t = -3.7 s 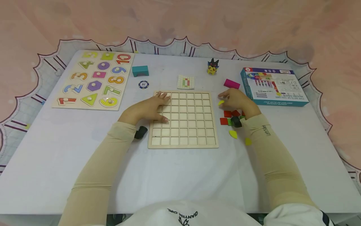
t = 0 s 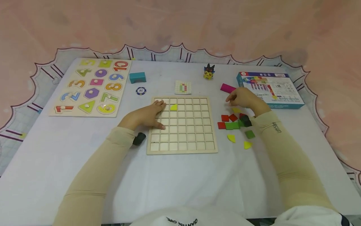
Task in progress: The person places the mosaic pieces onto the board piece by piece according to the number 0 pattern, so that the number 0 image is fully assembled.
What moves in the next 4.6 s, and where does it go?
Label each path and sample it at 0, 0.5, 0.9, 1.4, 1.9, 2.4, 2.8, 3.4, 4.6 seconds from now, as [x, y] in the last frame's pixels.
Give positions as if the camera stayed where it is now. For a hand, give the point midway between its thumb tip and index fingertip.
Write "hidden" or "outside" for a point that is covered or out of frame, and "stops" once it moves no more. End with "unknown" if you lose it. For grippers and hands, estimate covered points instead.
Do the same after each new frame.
yellow quarter-circle tile: [236, 110] [235, 109] [235, 109] [234, 110] [215, 106] [192, 106] [189, 108] stops
right hand: [224, 103] [229, 110] [229, 112] [229, 109] [210, 103] [187, 104] [184, 105] [185, 104] [226, 118]

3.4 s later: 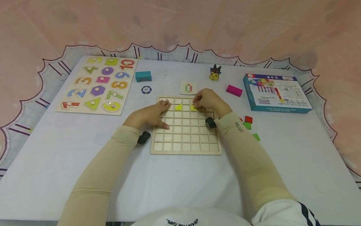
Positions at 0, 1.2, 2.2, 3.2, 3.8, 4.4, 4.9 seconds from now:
red square tile: [241, 119] [238, 119] [237, 116] [189, 105] [186, 107] stops
right hand: [190, 105] [232, 119] [233, 113] [185, 103] [182, 106] [196, 104] [220, 112]

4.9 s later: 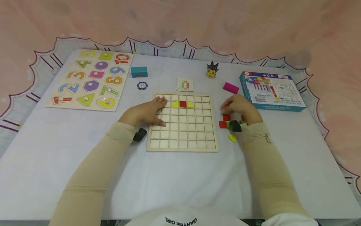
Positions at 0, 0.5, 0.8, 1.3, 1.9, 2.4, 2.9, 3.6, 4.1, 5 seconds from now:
red square tile: [227, 117] [226, 117] [225, 116] [215, 107] [193, 109] [191, 112] stops
red square tile: [223, 124] [223, 124] [223, 124] [223, 124] [223, 124] [223, 124] [223, 124] [223, 125] [223, 124] [211, 113]
right hand: [217, 109] [221, 116] [220, 114] [211, 105] [190, 107] [187, 110] [193, 108] [216, 121] [218, 124] [209, 111]

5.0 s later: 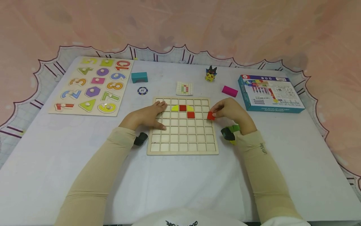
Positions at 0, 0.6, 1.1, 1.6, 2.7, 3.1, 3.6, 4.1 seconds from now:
red square tile: [211, 116] [193, 119] [191, 122] stops
red square tile: [245, 120] [245, 120] [245, 120] [245, 120] [245, 119] [245, 120] [246, 117] [235, 110]
right hand: [209, 113] [189, 117] [187, 120] [201, 114] [241, 119] [241, 119] [242, 115] [232, 107]

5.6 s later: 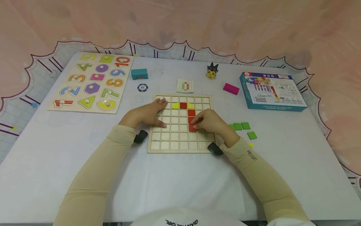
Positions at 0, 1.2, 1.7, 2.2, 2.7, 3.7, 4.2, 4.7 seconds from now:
yellow quarter-circle tile: [252, 145] [252, 145] [252, 145] [249, 146] [245, 147] [199, 134] [192, 136] [192, 136]
right hand: [188, 126] [226, 123] [243, 140] [243, 145] [241, 144] [194, 131] [187, 134] [186, 134]

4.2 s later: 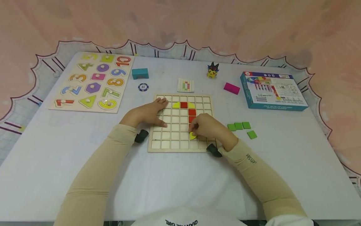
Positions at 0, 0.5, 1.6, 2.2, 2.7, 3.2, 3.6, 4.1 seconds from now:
green square tile: [231, 127] [231, 127] [231, 127] [231, 127] [230, 127] [219, 127] [199, 129] [185, 134]
right hand: [188, 133] [186, 133] [227, 125] [227, 127] [227, 125] [216, 123] [194, 127] [180, 132]

